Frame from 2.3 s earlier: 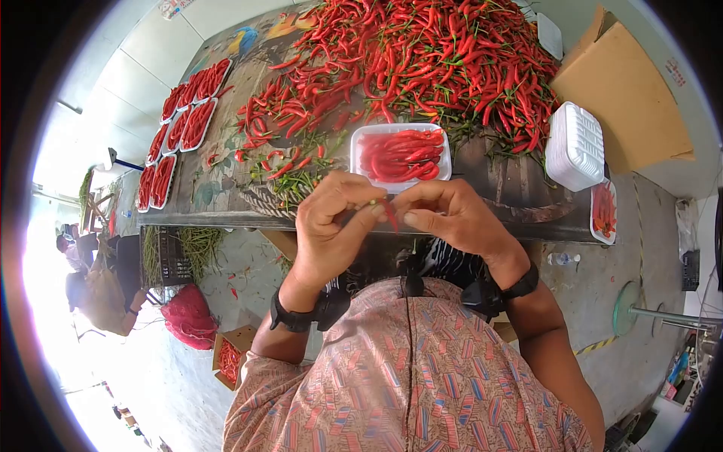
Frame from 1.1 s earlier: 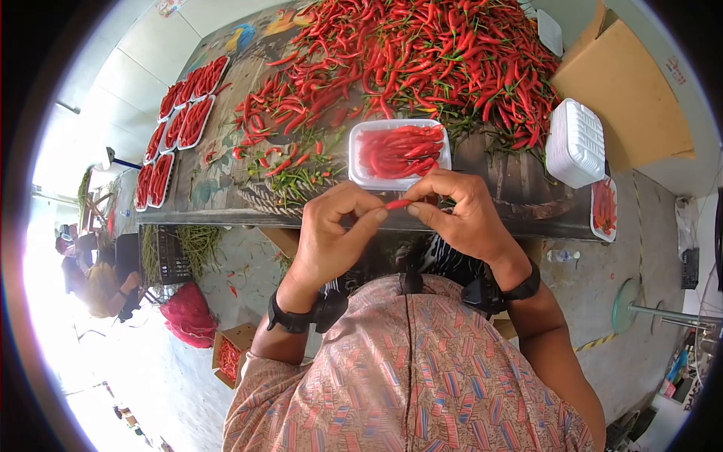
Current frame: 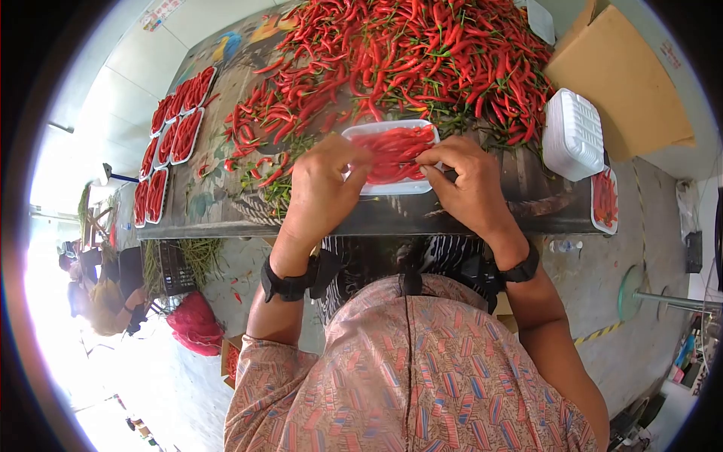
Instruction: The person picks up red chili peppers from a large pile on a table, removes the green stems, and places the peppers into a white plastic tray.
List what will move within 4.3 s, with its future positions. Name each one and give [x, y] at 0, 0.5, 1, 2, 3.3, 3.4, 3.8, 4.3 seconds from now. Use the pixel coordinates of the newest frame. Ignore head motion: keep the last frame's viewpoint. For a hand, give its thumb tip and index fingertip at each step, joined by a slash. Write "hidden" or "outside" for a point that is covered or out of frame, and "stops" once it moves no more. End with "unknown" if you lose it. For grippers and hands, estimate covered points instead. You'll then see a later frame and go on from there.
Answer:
red chili pepper: hidden hidden hidden hidden hidden hidden [258, 154] [387, 201]
left hand: [361, 166]/[366, 154] [363, 162]/[369, 151] [363, 157]/[368, 146] [366, 159]/[366, 148] [280, 141]/[278, 135] [281, 143]/[279, 137] [270, 150]/[268, 142] [371, 215]/[371, 206]
right hand: [427, 167]/[425, 160] [407, 161]/[406, 156] [404, 157]/[401, 155] [408, 159]/[406, 151] [423, 158]/[425, 158] [421, 160]/[424, 160] [413, 161]/[414, 156] [406, 200]/[405, 193]

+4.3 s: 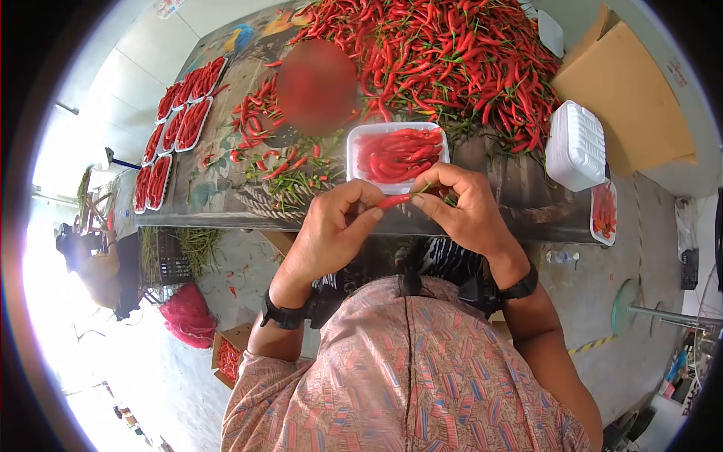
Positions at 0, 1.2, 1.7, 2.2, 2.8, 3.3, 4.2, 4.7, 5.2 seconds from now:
red chili pepper: [393, 200] [430, 180] [435, 174] [413, 164] [406, 160] [407, 162] hidden hidden hidden
left hand: [377, 213]/[377, 204] [365, 166]/[373, 150] [368, 160]/[376, 150] [368, 154]/[370, 152] [372, 159]/[375, 150] [377, 152]/[373, 150] [377, 149]/[375, 149] [378, 150]/[376, 149] [382, 161]/[380, 151]
right hand: [413, 200]/[412, 193] [445, 188]/[444, 172] [450, 181]/[450, 167] [430, 168]/[430, 158] [424, 163]/[426, 153] [426, 165]/[428, 155] [427, 161]/[429, 157] stops

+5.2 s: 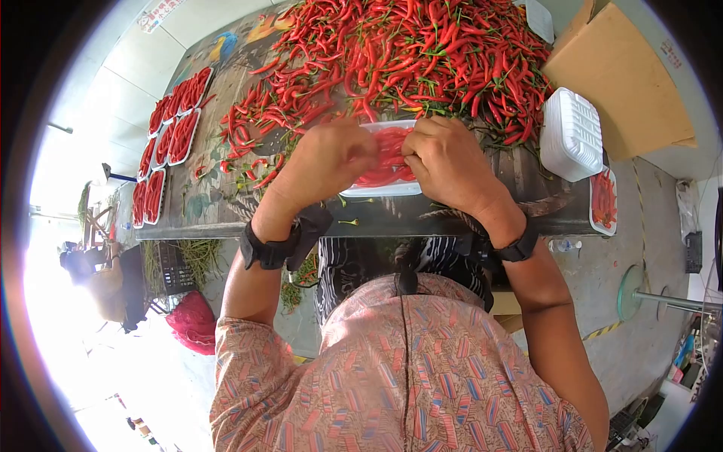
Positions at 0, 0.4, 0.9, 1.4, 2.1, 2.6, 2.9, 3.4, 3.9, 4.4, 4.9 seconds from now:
red chili pepper: hidden hidden hidden hidden hidden [364, 223] [360, 219] [368, 193] [380, 165] [378, 165] [369, 167]
left hand: [368, 163]/[365, 153] [370, 164]/[365, 156] [348, 154]/[346, 149] [237, 132]/[239, 127] [268, 149]/[264, 152] [340, 235]/[336, 232] [342, 223]/[335, 222] [356, 209]/[352, 187] [351, 179]/[349, 168] [351, 173]/[356, 161] [347, 169]/[350, 160]
right hand: [415, 157]/[415, 158] [410, 156]/[412, 155] [420, 164]/[419, 158] [429, 174]/[427, 169] [412, 180]/[406, 164] [383, 225]/[381, 215] [381, 231]/[383, 225] [389, 200]/[387, 187] [409, 162]/[406, 149] [404, 166]/[404, 158] [392, 166]/[391, 162]

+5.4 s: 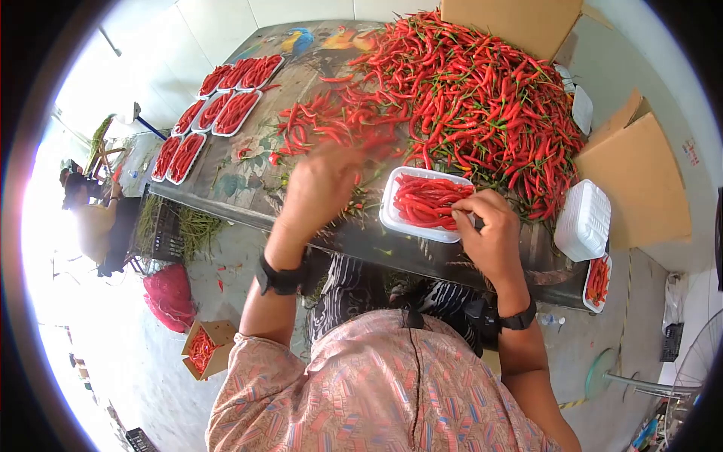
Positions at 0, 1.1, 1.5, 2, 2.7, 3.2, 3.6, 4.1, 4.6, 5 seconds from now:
curved red chili pepper: hidden hidden [451, 208] [475, 210] [445, 210] [439, 211] [441, 210] [442, 212] hidden hidden
left hand: [351, 170]/[355, 162] [379, 197]/[385, 192] [423, 225]/[423, 219] [418, 217]/[423, 195] [409, 214]/[414, 204] [420, 212]/[423, 202] [423, 212]/[423, 202] [424, 213]/[423, 203] [424, 209]/[424, 201] [418, 216]/[416, 203]
right hand: [456, 213]/[457, 208] [428, 219]/[424, 205] [438, 226]/[437, 220] [469, 224]/[460, 214] [468, 224]/[465, 215] [461, 220]/[457, 212] [461, 220]/[459, 210] [461, 223]/[461, 214] [459, 221]/[459, 213] [464, 227]/[465, 215]

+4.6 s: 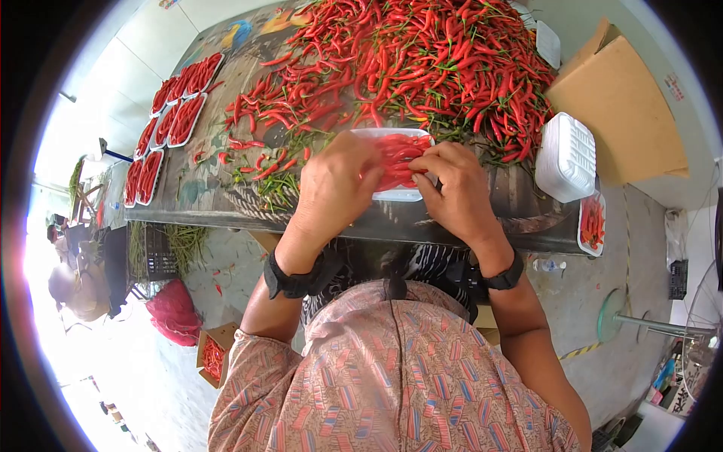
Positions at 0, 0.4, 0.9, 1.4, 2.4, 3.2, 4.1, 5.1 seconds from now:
small red chili pepper: hidden hidden hidden hidden [314, 193] [376, 212] [242, 260] hidden
left hand: [375, 171]/[373, 162] [368, 179]/[363, 166] [369, 189]/[365, 170] [286, 128]/[288, 119] [340, 195]/[340, 182] [351, 218]/[352, 209] [243, 268]/[245, 263] [275, 135]/[273, 130]
right hand: [418, 176]/[416, 167] [424, 181]/[422, 168] [428, 184]/[426, 172] [437, 184]/[435, 171] [394, 185]/[390, 160] [403, 217]/[398, 213] [326, 235]/[322, 231] [372, 214]/[372, 208]

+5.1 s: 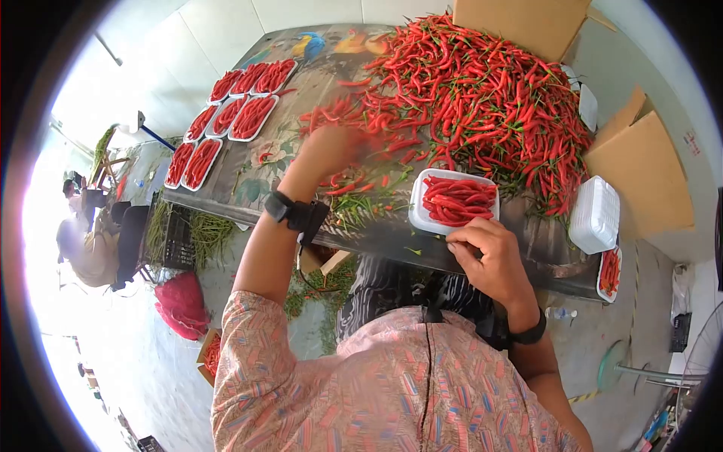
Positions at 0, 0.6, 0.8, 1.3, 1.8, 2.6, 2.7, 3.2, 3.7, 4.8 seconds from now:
red chili pepper: hidden hidden [398, 215] [417, 219] [431, 215] [457, 238] [458, 236] [463, 215] [458, 216] [455, 215]
left hand: [355, 157]/[353, 151] [351, 156]/[353, 143] [399, 215]/[410, 207] [432, 234]/[434, 222] [428, 233]/[430, 210] [442, 237]/[447, 227] [446, 239]/[449, 229] [433, 220]/[438, 213] stops
right hand: [451, 247]/[452, 242] [457, 237]/[454, 227] [454, 218]/[453, 204] [444, 243]/[445, 238] [449, 258]/[457, 243] [469, 248]/[473, 240] [472, 241]/[476, 236] [483, 225]/[487, 216] [477, 226]/[480, 215] [470, 221]/[472, 211]

